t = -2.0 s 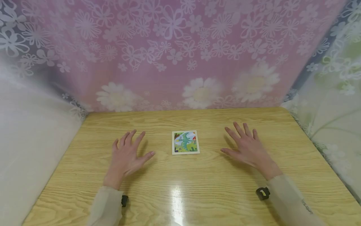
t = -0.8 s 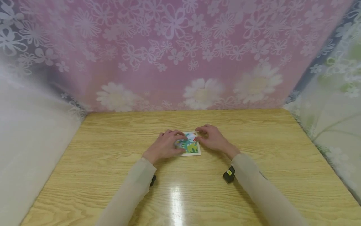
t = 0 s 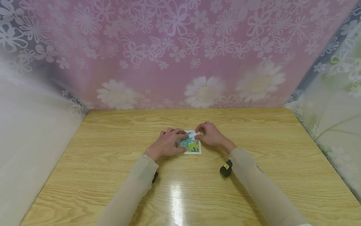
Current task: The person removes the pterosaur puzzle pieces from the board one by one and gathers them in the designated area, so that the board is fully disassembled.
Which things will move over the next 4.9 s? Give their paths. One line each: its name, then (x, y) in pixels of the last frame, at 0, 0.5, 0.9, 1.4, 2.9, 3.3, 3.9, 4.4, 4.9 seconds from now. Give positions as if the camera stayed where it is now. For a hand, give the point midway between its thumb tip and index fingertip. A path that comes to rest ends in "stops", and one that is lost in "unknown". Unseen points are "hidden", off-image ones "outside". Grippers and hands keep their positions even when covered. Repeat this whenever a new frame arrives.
white puzzle piece with red spot: (193, 134) (194, 135) (194, 134) (203, 131) (220, 129) stops
right hand: (199, 135) (198, 134) (199, 133) (209, 128) (223, 127) (207, 136) (198, 141) stops

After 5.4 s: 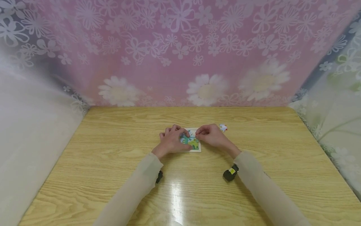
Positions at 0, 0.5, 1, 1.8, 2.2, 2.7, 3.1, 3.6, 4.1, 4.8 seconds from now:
teal and red puzzle piece: (193, 136) (207, 132) (225, 130) (234, 128) stops
right hand: (199, 135) (214, 130) (232, 127) (239, 125) (239, 125) (241, 124) (233, 126) (220, 134) (209, 140) (199, 144)

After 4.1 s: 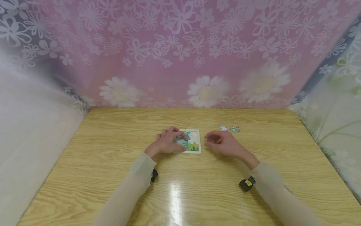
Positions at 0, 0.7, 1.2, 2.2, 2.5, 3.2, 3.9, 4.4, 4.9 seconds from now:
green corner puzzle piece: (195, 147) (194, 147) (194, 146) (198, 145) (204, 144) (224, 139) (242, 133) (248, 131) (248, 128)
right hand: (209, 142) (199, 145) (199, 146) (203, 142) (209, 139) (227, 135) (247, 128) (253, 126) (252, 125)

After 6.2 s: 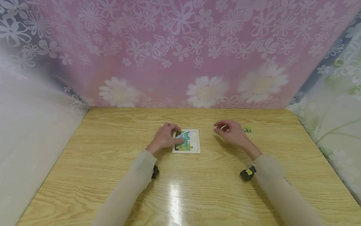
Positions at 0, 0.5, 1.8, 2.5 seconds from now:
right hand: (218, 128) (202, 131) (194, 134) (192, 132)

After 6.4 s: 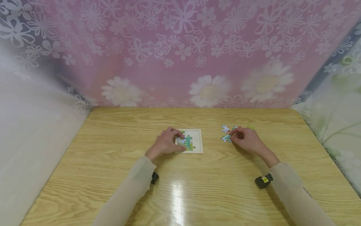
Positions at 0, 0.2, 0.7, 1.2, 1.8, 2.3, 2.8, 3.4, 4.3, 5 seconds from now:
right hand: (234, 137) (233, 136) (219, 135) (202, 137) (195, 139) stops

